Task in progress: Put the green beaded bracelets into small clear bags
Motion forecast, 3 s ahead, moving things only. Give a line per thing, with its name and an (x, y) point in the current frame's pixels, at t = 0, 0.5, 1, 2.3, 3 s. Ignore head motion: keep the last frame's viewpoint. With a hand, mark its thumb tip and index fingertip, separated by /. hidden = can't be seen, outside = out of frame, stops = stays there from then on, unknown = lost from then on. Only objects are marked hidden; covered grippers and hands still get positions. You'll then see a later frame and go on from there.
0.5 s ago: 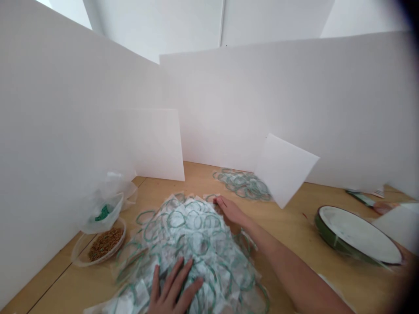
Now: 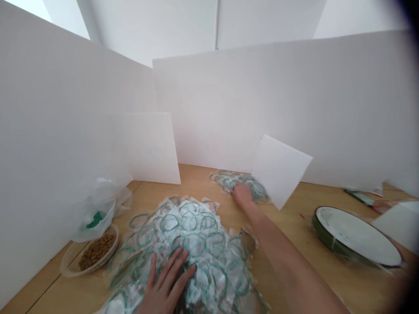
bagged green bracelet: (237, 188) (232, 196) (225, 220) hidden hidden
right hand: (230, 190)/(231, 185) (233, 202)/(232, 204) (228, 220)/(223, 218) (217, 199)/(214, 189) (214, 189)/(214, 184)

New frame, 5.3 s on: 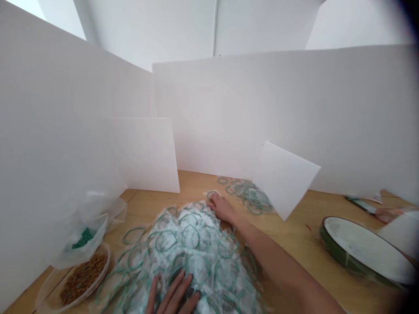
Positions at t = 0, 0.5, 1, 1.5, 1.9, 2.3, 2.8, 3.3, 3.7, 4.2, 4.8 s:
bagged green bracelet: (223, 181) (217, 181) (204, 208) stops
bagged green bracelet: hidden hidden hidden (264, 205) (236, 232) (236, 233) hidden hidden hidden hidden hidden
bagged green bracelet: hidden hidden hidden hidden hidden (265, 210) (249, 243) stops
bagged green bracelet: hidden hidden hidden hidden hidden hidden hidden (257, 205) (266, 211) (266, 214) (259, 213)
right hand: (210, 204)/(211, 200) (209, 189)/(210, 185) (218, 204)/(214, 201) (260, 205)/(262, 202) (254, 230)/(248, 225) (255, 205)/(256, 200) (253, 222)/(248, 222) (254, 207)/(255, 203) (257, 222)/(253, 222) (271, 222)/(268, 223) (263, 221)/(257, 221)

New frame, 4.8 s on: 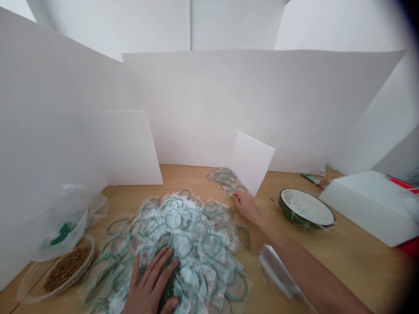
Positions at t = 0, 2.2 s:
right hand: (235, 199)/(231, 200) (216, 187)/(216, 181)

